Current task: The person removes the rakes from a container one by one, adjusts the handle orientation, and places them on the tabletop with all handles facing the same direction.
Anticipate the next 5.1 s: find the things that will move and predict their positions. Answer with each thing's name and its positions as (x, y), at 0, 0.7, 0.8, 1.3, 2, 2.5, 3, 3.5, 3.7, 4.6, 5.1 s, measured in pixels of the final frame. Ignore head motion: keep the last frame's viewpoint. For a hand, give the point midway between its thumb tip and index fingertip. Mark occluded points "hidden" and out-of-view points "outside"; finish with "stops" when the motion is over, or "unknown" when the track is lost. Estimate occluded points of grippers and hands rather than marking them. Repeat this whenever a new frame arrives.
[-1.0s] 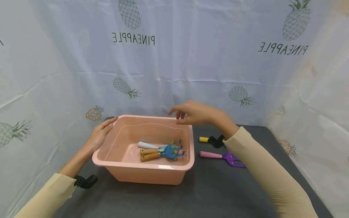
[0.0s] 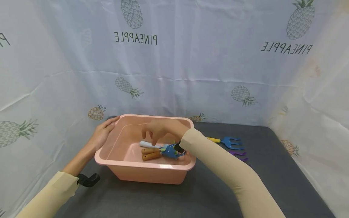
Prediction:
blue rake with wooden handle: (164, 153) (164, 153) (164, 153) (164, 153) (164, 153) (163, 153) (162, 151) (162, 149) (162, 149) (161, 143) (160, 140)
right hand: (146, 144) (146, 149) (146, 149) (148, 152) (154, 155) (154, 154) unknown

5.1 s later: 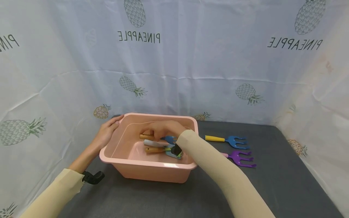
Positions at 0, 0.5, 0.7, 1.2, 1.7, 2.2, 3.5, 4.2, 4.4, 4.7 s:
blue rake with wooden handle: (163, 139) (162, 131) (163, 130) (176, 125) (195, 129) (214, 135) (239, 158) (238, 175) (236, 178) (235, 179)
right hand: (147, 136) (144, 130) (145, 128) (157, 121) (173, 125) (187, 129) (218, 152) (218, 170) (217, 175) (217, 177)

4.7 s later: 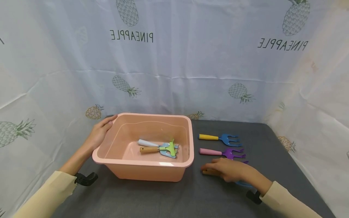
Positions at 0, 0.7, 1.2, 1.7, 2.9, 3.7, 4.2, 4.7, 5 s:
right hand: (211, 175) (211, 177) (213, 177) (213, 177) (209, 149) (193, 134) (184, 128) (176, 125) (169, 124)

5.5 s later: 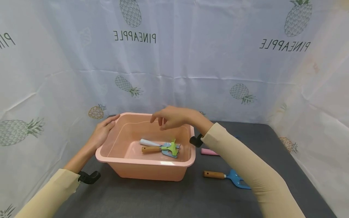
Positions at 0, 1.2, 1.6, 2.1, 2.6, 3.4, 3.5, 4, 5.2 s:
right hand: (155, 127) (143, 141) (144, 143) (145, 145) (146, 149) (148, 150) (149, 150) (149, 149) (148, 145)

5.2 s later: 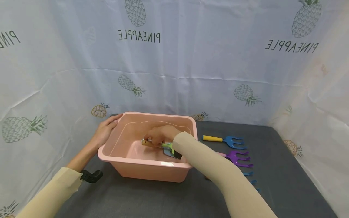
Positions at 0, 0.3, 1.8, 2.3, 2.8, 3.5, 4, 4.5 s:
green rake with wooden handle: (161, 146) (161, 145) (159, 140) (157, 136) (157, 133) (158, 127) (166, 124) (181, 124)
right hand: (150, 145) (149, 143) (141, 139) (140, 136) (136, 133) (138, 125) (145, 121) (157, 123)

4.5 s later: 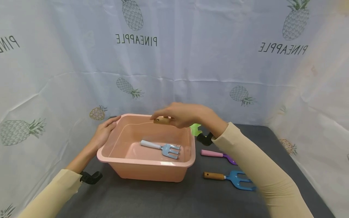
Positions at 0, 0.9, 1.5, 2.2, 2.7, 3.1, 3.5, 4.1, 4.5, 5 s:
green rake with wooden handle: (178, 124) (218, 126) (239, 133) (258, 146) (261, 149) stops
right hand: (155, 124) (199, 123) (221, 131) (244, 143) (248, 148) (251, 148) (253, 148) (253, 150) (251, 149) (254, 135)

